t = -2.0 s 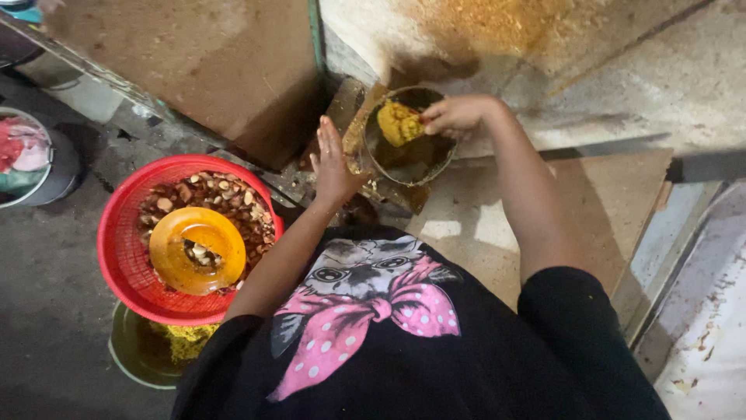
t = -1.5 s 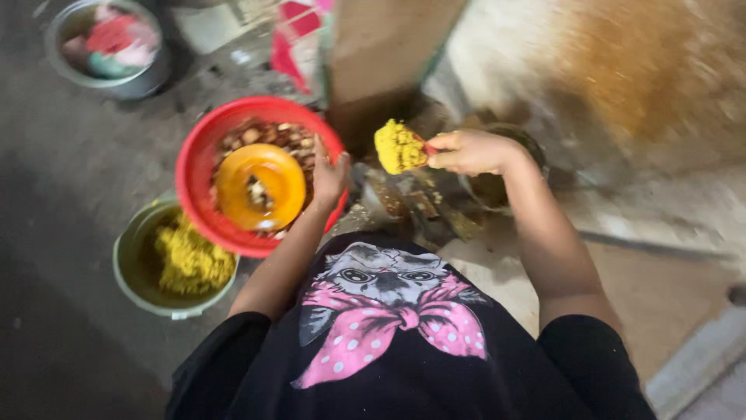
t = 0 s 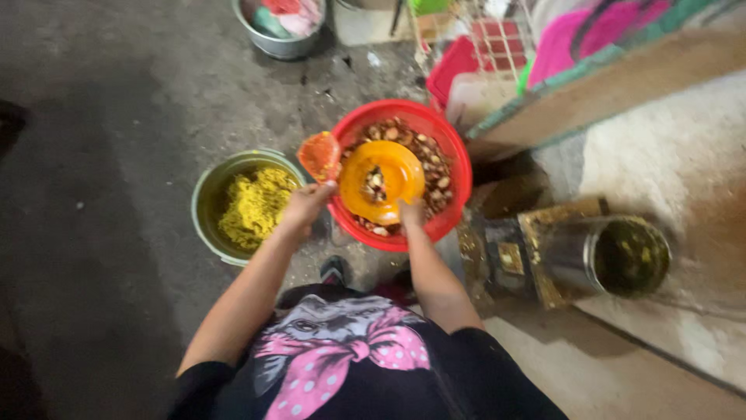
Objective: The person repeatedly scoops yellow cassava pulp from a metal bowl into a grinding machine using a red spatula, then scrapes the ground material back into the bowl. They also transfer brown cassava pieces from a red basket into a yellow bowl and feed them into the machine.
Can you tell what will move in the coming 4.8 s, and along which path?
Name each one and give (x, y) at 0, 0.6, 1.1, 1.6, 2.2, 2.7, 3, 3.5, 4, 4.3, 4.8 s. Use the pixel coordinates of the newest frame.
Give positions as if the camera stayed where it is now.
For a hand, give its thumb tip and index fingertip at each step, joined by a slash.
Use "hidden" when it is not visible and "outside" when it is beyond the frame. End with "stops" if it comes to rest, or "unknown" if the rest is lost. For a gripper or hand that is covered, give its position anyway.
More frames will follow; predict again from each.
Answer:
orange-red plastic spatula: (321, 157) (308, 170) (370, 159) (372, 159) (309, 144) (313, 197) stops
yellow bowl with a hole: (381, 182) (385, 176) (639, 253) (633, 257) (626, 263) stops
handful of brown cassava pieces: hidden hidden hidden hidden hidden hidden hidden hidden (370, 130) (371, 119) (422, 154)
left hand: (333, 185)/(336, 192) (322, 194)/(326, 202) (387, 180)/(384, 190) (389, 186)/(387, 193) (328, 163)/(320, 157) (342, 150)/(337, 132) (347, 127)/(334, 112) (346, 115)/(345, 110) (372, 123)/(361, 113) (372, 119)/(364, 112) (430, 153)/(424, 139)
right hand: (395, 195)/(401, 193) (409, 192)/(414, 190) (605, 290)/(607, 290) (606, 312)/(589, 301) (491, 245)/(485, 242) (419, 185)/(426, 179) (391, 178)/(427, 165) (391, 136)/(403, 151) (384, 129)/(387, 140) (380, 128)/(374, 129) (430, 155)/(422, 157)

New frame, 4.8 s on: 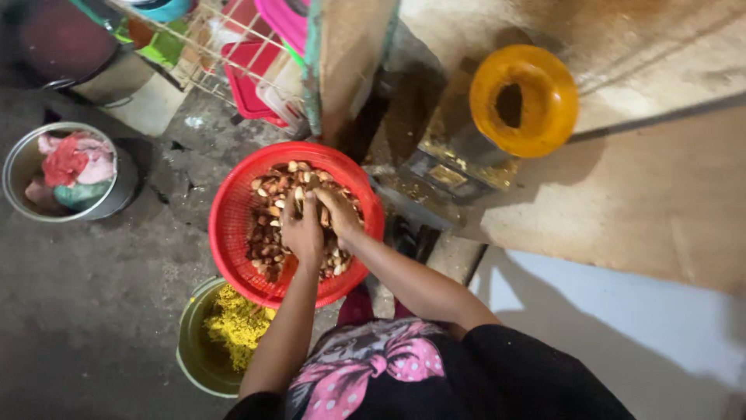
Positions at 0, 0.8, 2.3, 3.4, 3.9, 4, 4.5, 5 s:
handful of brown cassava pieces: (309, 198) (568, 82) (552, 101) (548, 109) (535, 115) stops
left hand: (310, 196)/(297, 188) (596, 67)/(568, 51) (554, 100)/(547, 84) (543, 110)/(542, 93) (524, 159)/(533, 105) (522, 156)/(530, 106) (513, 150)/(523, 106) (524, 157)/(530, 102)
right hand: (315, 192)/(313, 198) (589, 71)/(576, 67) (554, 111)/(567, 92) (538, 149)/(567, 97) (534, 150)/(548, 108) (534, 149)/(545, 110) (534, 151)/(539, 109) (534, 148)/(540, 105)

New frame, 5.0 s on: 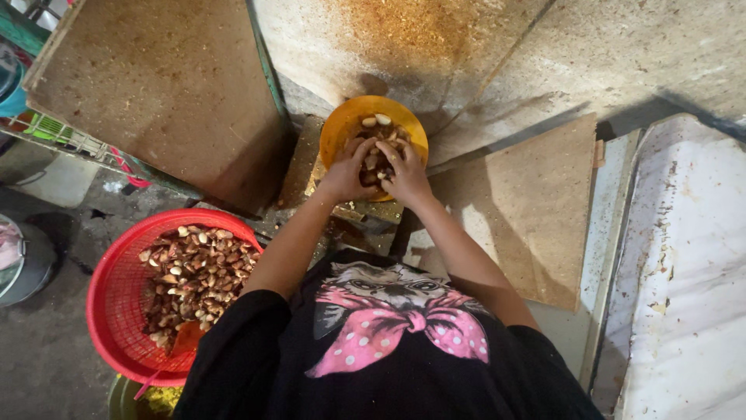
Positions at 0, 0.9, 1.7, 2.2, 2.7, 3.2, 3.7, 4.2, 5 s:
left hand: (377, 189)/(373, 140) (375, 182)/(374, 142) (371, 181)/(369, 143) (369, 176)/(367, 139) (370, 170)/(365, 139) (366, 159)/(359, 135) (367, 178)/(359, 139) (357, 178)/(360, 148) (363, 166)/(356, 143)

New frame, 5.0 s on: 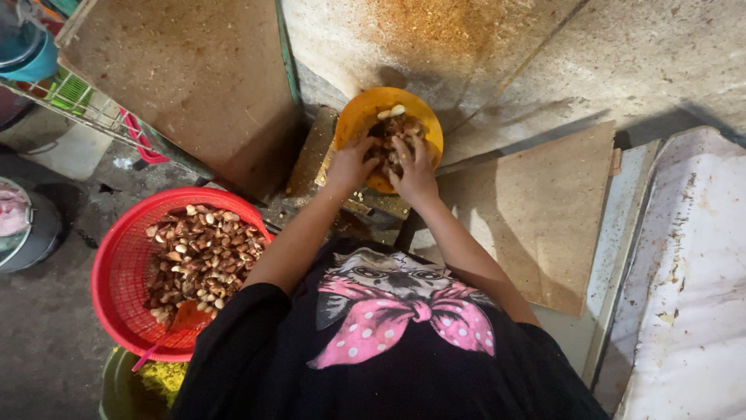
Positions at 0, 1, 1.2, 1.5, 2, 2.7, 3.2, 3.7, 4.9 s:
left hand: (378, 160)/(372, 137) (369, 159)/(363, 141) (368, 171)/(368, 140) (378, 180)/(382, 138) (377, 175)/(381, 144) (376, 165)/(375, 144) (383, 177)/(380, 146) (377, 154)/(377, 130) (379, 170)/(378, 150)
right hand: (391, 174)/(394, 138) (389, 175)/(386, 143) (389, 175)/(395, 135) (390, 171)/(388, 137) (393, 176)/(391, 143) (392, 176)/(395, 142) (389, 172)/(397, 142) (390, 173)/(393, 145) (396, 145)/(398, 131)

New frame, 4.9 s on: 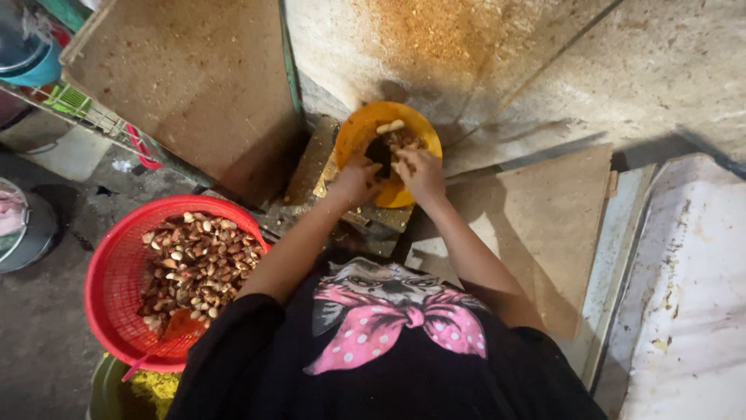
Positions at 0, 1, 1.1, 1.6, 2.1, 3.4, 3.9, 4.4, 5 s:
handful of brown cassava pieces: (399, 144) (389, 166) (390, 170) (387, 169) (387, 167) (380, 171) (381, 172) (374, 169) hidden
left hand: (379, 186)/(379, 166) (372, 185)/(368, 149) (372, 183)/(369, 149) (374, 179)/(370, 158) (370, 183)/(367, 162) (370, 185)/(375, 157) (369, 176)/(372, 153) (371, 181)/(371, 157) (365, 151)/(359, 138)
right hand: (397, 163)/(399, 149) (386, 181)/(387, 151) (387, 186)/(387, 150) (389, 186)/(393, 153) (381, 175)/(393, 152) (392, 188)/(390, 156) (383, 183)/(386, 163) (383, 174)/(376, 161) (385, 189)/(378, 171)

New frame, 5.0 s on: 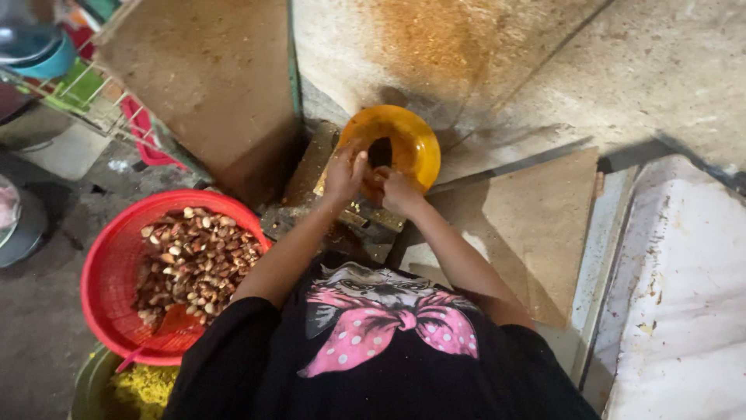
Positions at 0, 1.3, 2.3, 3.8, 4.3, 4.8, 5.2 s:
handful of brown cassava pieces: hidden hidden (187, 254) (258, 196) (395, 164) (391, 161) (386, 171)
left hand: (364, 152)/(359, 139) (197, 320)/(158, 289) (198, 276)/(166, 231) (259, 232)/(251, 165) (389, 195)/(399, 138) (385, 187)/(391, 138) (364, 185)/(371, 158)
right hand: (383, 191)/(376, 173) (218, 295)/(238, 249) (178, 236)/(208, 228) (268, 166)/(252, 175) (408, 140)/(390, 141) (405, 140)/(395, 141) (401, 166)/(404, 158)

